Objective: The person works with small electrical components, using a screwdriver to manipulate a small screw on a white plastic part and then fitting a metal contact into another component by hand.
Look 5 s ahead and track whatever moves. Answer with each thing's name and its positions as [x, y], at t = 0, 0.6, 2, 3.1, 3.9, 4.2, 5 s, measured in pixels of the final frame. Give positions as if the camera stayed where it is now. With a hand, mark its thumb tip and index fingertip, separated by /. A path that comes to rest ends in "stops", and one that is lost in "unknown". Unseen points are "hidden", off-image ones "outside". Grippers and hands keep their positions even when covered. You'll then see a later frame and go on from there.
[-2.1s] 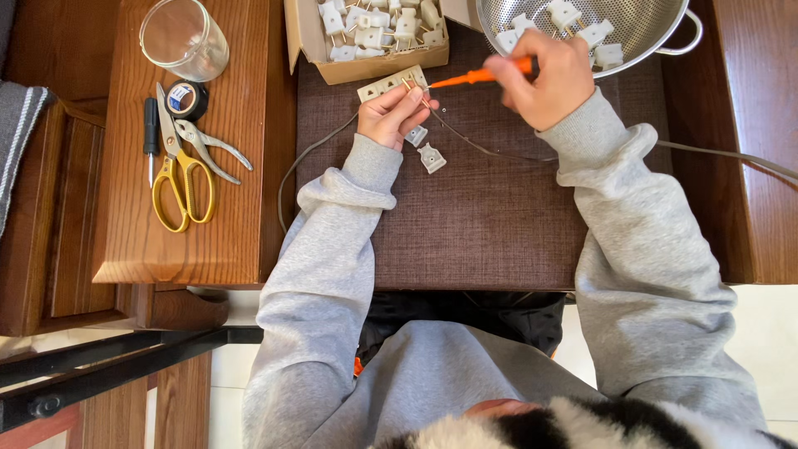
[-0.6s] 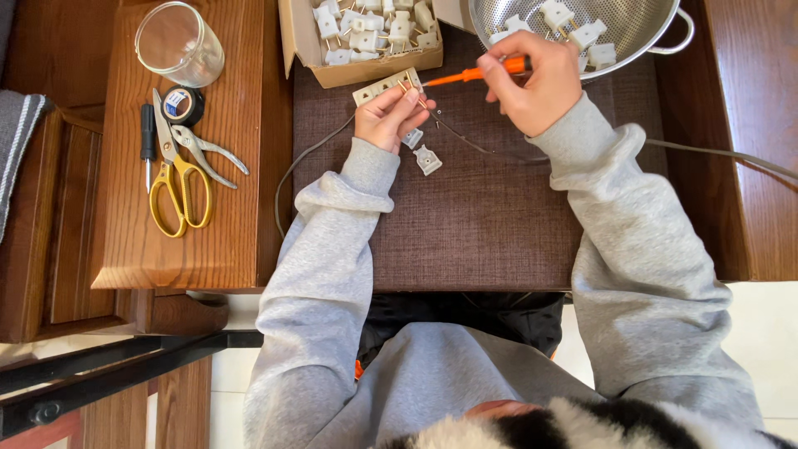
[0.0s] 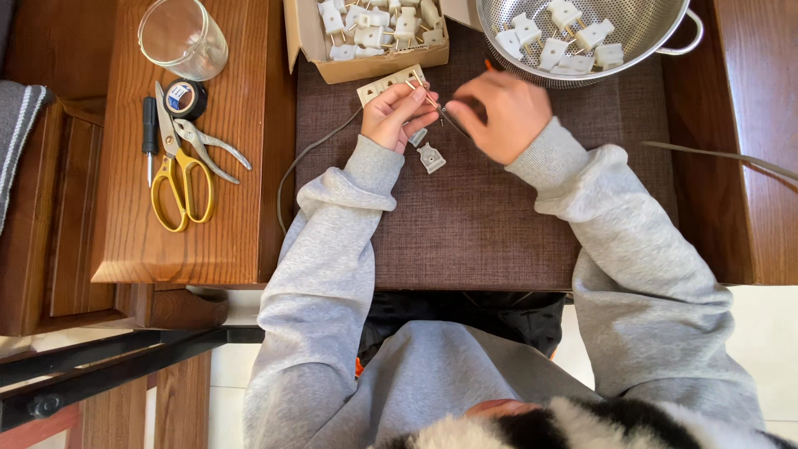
orange screwdriver: [489, 65] [489, 65] [489, 65] [489, 65] [498, 83] [482, 70] [469, 85]
grey power cord: [456, 127] [674, 145] [677, 143] [676, 141] [476, 141] [466, 129] [469, 132]
left hand: [422, 91]/[427, 89] [424, 95]/[429, 93] [432, 102]/[431, 85] [435, 102]/[435, 89] [430, 101]/[435, 90] [410, 89]/[413, 75] [415, 91]/[416, 70]
right hand: [449, 103]/[458, 100] [444, 115]/[447, 112] [443, 115]/[448, 111] [448, 112]/[451, 113] [511, 100]/[514, 111] [485, 77]/[484, 70] [475, 73]/[481, 81]

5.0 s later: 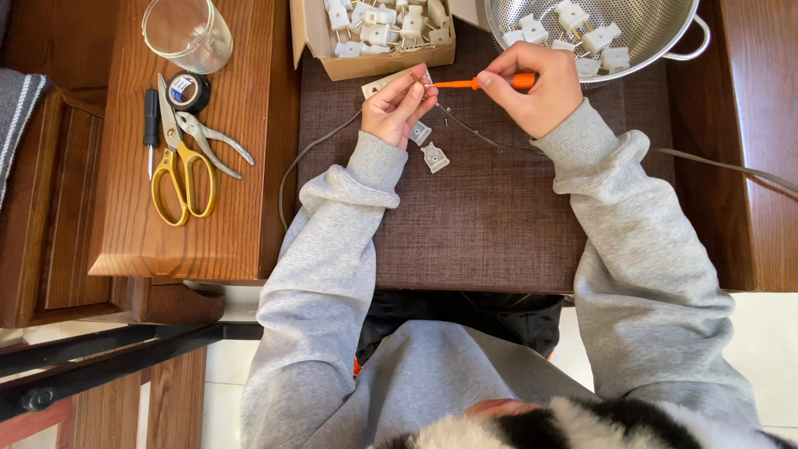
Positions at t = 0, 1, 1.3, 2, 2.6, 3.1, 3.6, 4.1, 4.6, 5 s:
brass plug prongs: [425, 81] [425, 86] [424, 87] [422, 85] [419, 83] [422, 85] [426, 87] [428, 93] [434, 100] [435, 100]
grey power cord: [474, 132] [474, 134] [473, 135] [472, 137] [474, 140] [468, 135] [676, 154] [676, 151] [677, 139] [677, 139]
left hand: [420, 90]/[422, 68] [421, 92]/[421, 77] [421, 92]/[422, 77] [423, 93]/[425, 79] [423, 92]/[426, 78] [426, 93]/[430, 80] [430, 97]/[435, 85] [424, 91]/[427, 75] [435, 100]/[436, 87] [438, 102]/[438, 87]
right hand: [482, 73]/[488, 81] [484, 71]/[488, 59] [495, 62]/[496, 48] [501, 57]/[502, 54] [482, 74]/[496, 74] [462, 97]/[469, 94] [445, 120]/[448, 114] [453, 107]/[457, 107] stops

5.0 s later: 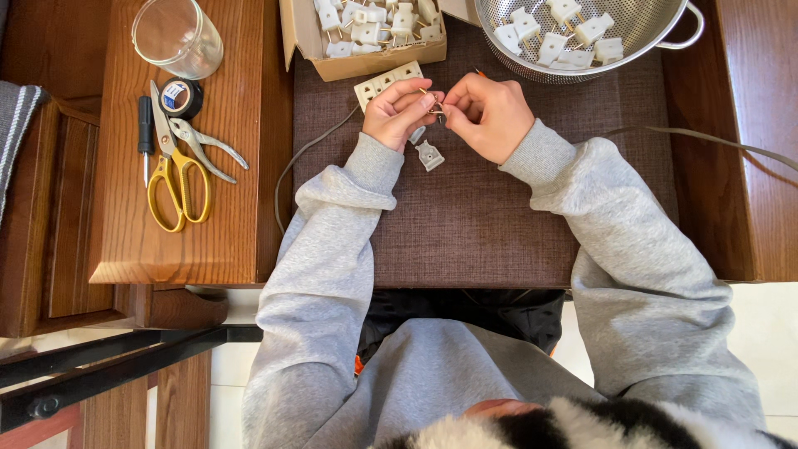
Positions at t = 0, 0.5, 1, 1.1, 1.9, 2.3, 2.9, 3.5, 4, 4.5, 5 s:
orange screwdriver: [481, 75] [481, 75] hidden hidden hidden hidden hidden hidden [491, 81] [450, 96] [446, 103]
brass plug prongs: [428, 97] [432, 97] [427, 95] [427, 95] [438, 100] [439, 100] [440, 101] [434, 97] [421, 86] [405, 77] [405, 78]
grey power cord: [673, 130] [674, 130] [673, 131] [673, 131] [672, 132] [672, 131] [674, 133] [673, 134] [471, 126] [671, 148] [672, 153]
left hand: [431, 99]/[431, 85] [435, 104]/[434, 79] [435, 104]/[434, 84] [435, 104]/[435, 85] [438, 107]/[437, 85] [439, 109]/[439, 88] [438, 108]/[440, 87] [435, 104]/[436, 85] [425, 94]/[424, 79] [410, 84]/[408, 66] [411, 87]/[412, 67]
right hand: [444, 109]/[451, 110] [448, 108]/[453, 108] [442, 105]/[451, 99] [442, 102]/[450, 96] [448, 95]/[447, 99] [448, 97]/[450, 101] [447, 99]/[449, 95] [459, 78]/[469, 82] [504, 101]/[507, 97] [452, 105]/[456, 90] [445, 113]/[442, 93]

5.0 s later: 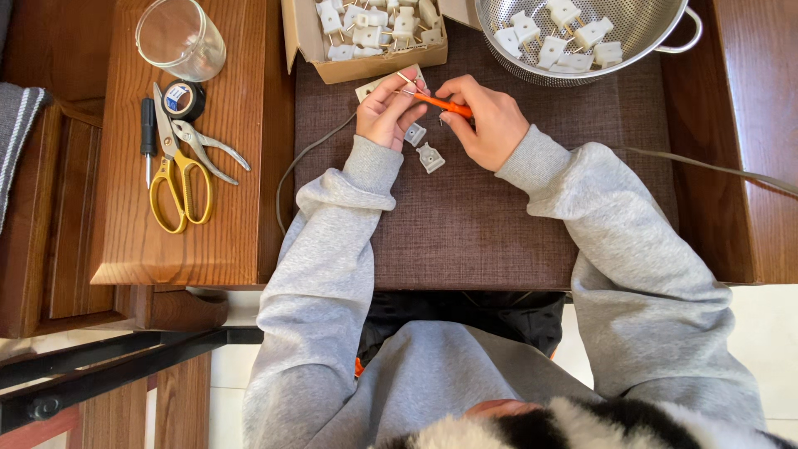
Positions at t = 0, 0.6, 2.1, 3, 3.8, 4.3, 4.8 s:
orange screwdriver: [446, 106] [446, 107] [459, 94] [474, 83] [488, 87] stops
brass plug prongs: [407, 81] [408, 84] [417, 96] [425, 96] stops
grey power cord: [671, 156] [670, 156] [467, 132] [471, 139] stops
left hand: [412, 90]/[413, 70] [414, 93]/[417, 80] [421, 99]/[423, 90] [427, 100]/[429, 92] [435, 96]/[437, 88] stops
right hand: [445, 115]/[443, 96] [444, 116]/[441, 98] [466, 99]/[465, 90] [483, 75]/[478, 72] [507, 68]/[503, 64] [500, 84]/[498, 85] [491, 89]/[500, 79]

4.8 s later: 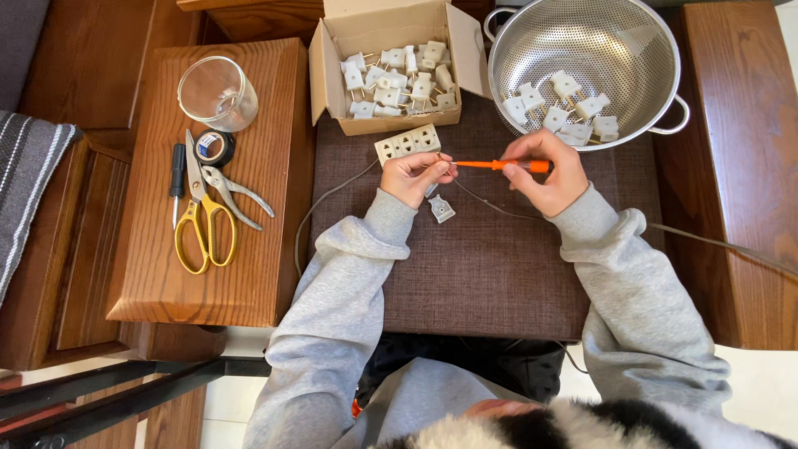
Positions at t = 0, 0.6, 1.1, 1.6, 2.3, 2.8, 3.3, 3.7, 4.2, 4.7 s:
right hand: [504, 164]/[511, 156] [504, 160]/[505, 155] [504, 163]/[506, 155] [499, 161]/[502, 158] [497, 168]/[500, 156] [497, 172]/[498, 163] [490, 172]/[492, 160] [494, 171]/[493, 164] [495, 175]/[492, 172] [493, 175]/[491, 173]

